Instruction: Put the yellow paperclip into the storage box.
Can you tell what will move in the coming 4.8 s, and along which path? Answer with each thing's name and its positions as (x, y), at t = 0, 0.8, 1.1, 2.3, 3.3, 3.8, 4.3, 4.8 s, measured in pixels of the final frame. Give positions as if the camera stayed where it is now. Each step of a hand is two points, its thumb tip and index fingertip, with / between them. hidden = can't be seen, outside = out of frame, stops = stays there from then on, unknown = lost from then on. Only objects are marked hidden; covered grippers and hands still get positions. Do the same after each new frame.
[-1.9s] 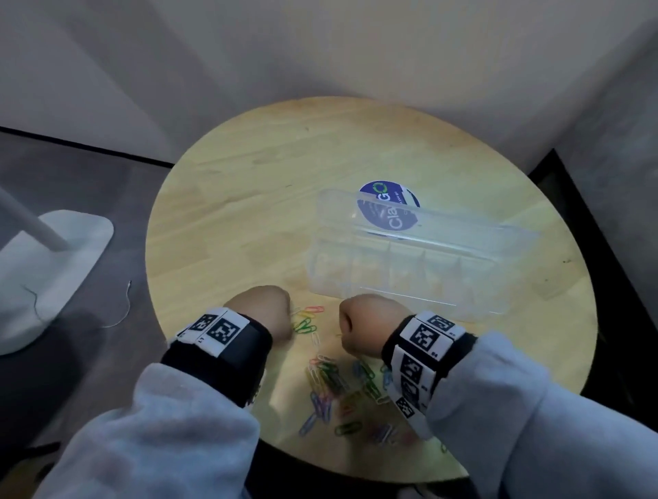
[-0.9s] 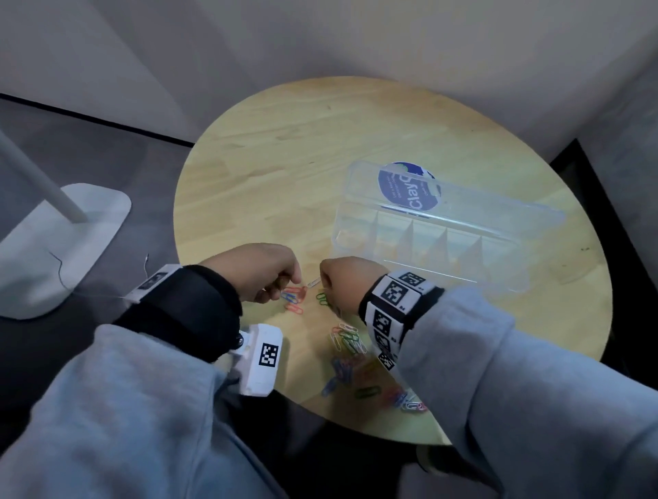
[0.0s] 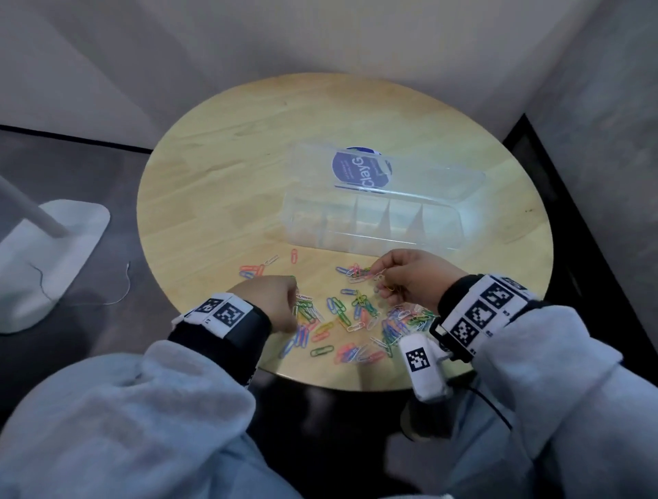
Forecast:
bunch of yellow paperclips: (378, 280) (371, 297) (369, 304) hidden (362, 292) hidden hidden hidden
left hand: (291, 320)/(289, 308) (291, 304)/(291, 305) (301, 308)/(290, 313) (295, 312)/(296, 310) (288, 261)/(283, 265) (292, 258)/(299, 254) (305, 303)/(308, 293) (308, 298)/(311, 301)
right hand: (386, 283)/(375, 277) (375, 297)/(369, 294) (361, 295)/(365, 291) (348, 322)/(344, 325) (360, 282)/(350, 287) (339, 305)/(340, 304) (344, 323)/(350, 319) (359, 311)/(360, 309)

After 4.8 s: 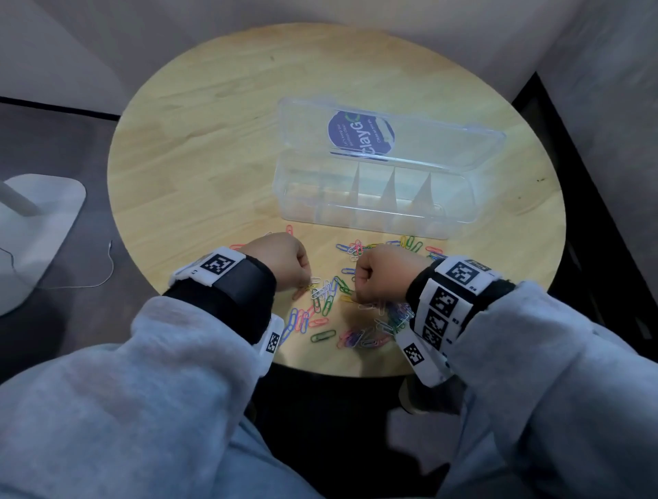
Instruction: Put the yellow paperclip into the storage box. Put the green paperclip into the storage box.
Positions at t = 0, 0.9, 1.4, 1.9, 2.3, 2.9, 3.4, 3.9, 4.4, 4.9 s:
bunch of yellow paperclips: hidden hidden (377, 273) (318, 182) (300, 190) stops
left hand: (306, 278)/(309, 281) (305, 281)/(311, 276) (313, 253)/(306, 251) (279, 167)/(274, 163) (299, 149)/(302, 143) (243, 180)/(244, 172) (246, 264)/(235, 245) (270, 272)/(279, 254) (317, 306)/(305, 296) (309, 277)/(304, 275)
right hand: (362, 290)/(363, 289) (352, 283)/(358, 280) (359, 268)/(367, 258) (320, 178)/(312, 166) (348, 173)/(332, 154) (339, 225)/(319, 221) (288, 266)/(281, 247) (315, 273)/(319, 272) (387, 270)/(394, 267) (371, 284)/(371, 273)

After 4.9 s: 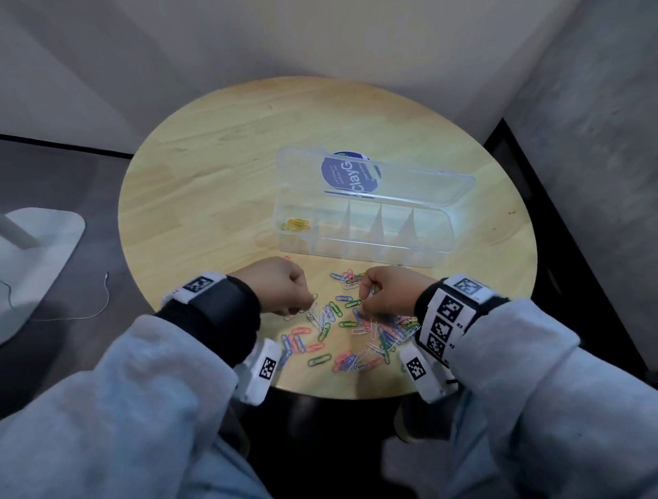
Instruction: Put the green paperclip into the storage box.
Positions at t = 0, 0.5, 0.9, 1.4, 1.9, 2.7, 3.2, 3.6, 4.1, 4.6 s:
bunch of green paperclips: hidden (276, 279) (282, 283) (290, 289) (298, 294) hidden hidden hidden hidden (288, 276)
bunch of green paperclips: hidden hidden hidden (381, 282) (379, 279) (391, 288) (387, 287) (390, 292) (395, 298) hidden
left hand: (306, 305)/(302, 302) (297, 257)/(298, 262) (307, 306)/(301, 297) (326, 298)/(315, 289) (315, 285)/(324, 286) (320, 324)/(332, 319) (304, 301)/(319, 300) (319, 329)/(330, 328) (324, 298)/(313, 281) (305, 267)/(308, 267)
right hand: (363, 310)/(363, 300) (356, 316)/(353, 314) (357, 307)/(359, 304) (376, 274)/(380, 272) (373, 267)/(385, 270) (377, 274)/(370, 274) (384, 306)/(376, 300) (377, 301)/(377, 302) (387, 289)/(392, 282) (347, 307)/(339, 301)

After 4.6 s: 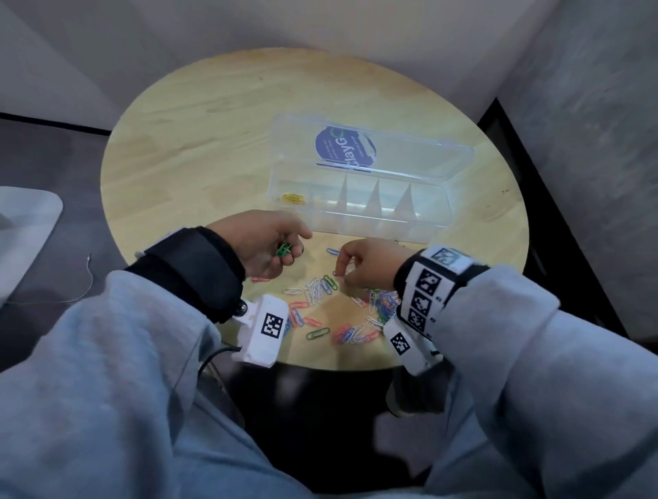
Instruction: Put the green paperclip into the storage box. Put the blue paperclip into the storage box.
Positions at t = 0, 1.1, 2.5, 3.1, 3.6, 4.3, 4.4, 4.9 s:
bunch of green paperclips: (284, 250) hidden (325, 202) stops
left hand: (303, 239)/(306, 238) (315, 313)/(315, 317) (322, 177)/(337, 163) (256, 258)/(255, 255) (244, 279)/(245, 270) (276, 243)/(290, 234) (272, 242)/(289, 241) (275, 291)/(287, 288)
right hand: (345, 281)/(337, 274) (357, 282)/(357, 280) (364, 220)/(354, 217) (339, 284)/(340, 278) (339, 282)/(339, 283) (363, 252)/(353, 245) (357, 250)/(349, 248) (333, 252)/(336, 247)

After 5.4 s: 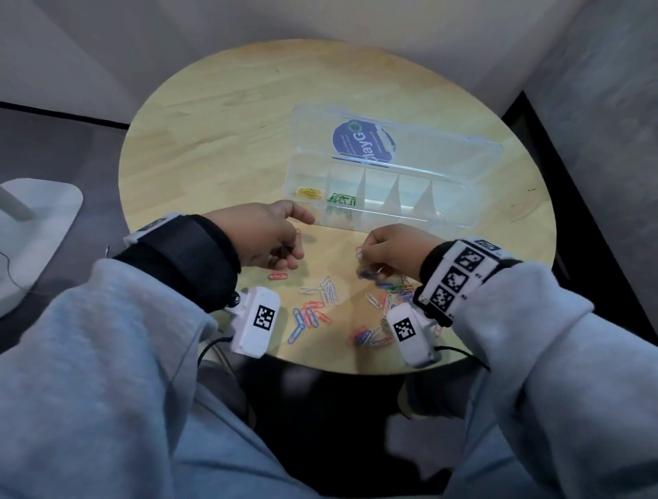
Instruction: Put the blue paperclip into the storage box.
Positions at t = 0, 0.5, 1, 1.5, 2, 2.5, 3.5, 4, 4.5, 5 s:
left hand: (291, 242)/(315, 225) (305, 336)/(298, 307) (297, 316)/(294, 304) (291, 319)/(288, 304) (295, 317)/(291, 316) (282, 234)/(275, 229) (344, 273)/(329, 265) (363, 333)/(361, 321) (361, 318)/(355, 318) (351, 323)/(358, 319)
right hand: (362, 263)/(368, 261) (376, 262)/(370, 267) (349, 285)/(351, 288) (308, 318)/(315, 306) (327, 305)/(323, 301) (341, 287)/(346, 287) (397, 275)/(395, 268) (376, 277)/(367, 268) (367, 278)/(365, 272) (383, 280)/(393, 279)

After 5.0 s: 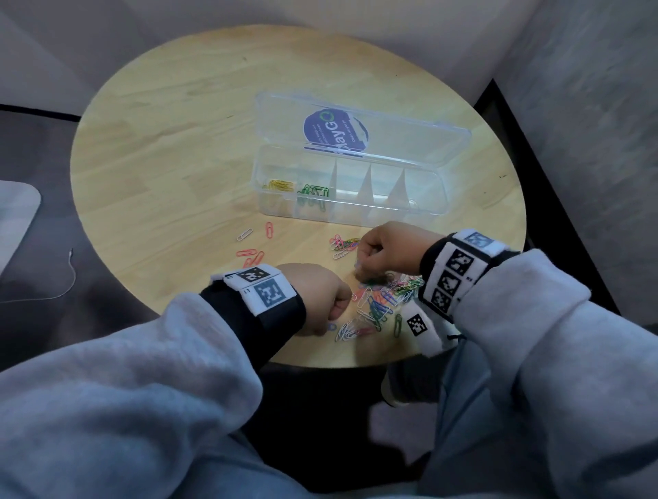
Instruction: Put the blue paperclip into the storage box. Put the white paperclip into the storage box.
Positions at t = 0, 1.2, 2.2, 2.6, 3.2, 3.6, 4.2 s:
bunch of blue paperclips: hidden (355, 182) (348, 194) stops
bunch of white paperclips: hidden hidden (312, 285) (312, 292) (327, 247) (310, 213) hidden
left hand: (326, 316)/(333, 311) (354, 179)/(353, 174) (298, 260)/(327, 258) (312, 290)/(317, 281) (324, 250)/(321, 246) (306, 225)/(308, 213) (299, 233)/(299, 233)
right hand: (358, 271)/(367, 269) (379, 170)/(363, 168) (360, 287)/(363, 280) (348, 291)/(354, 287) (364, 277)/(370, 270) (385, 273)/(375, 271) (352, 346)/(339, 321)

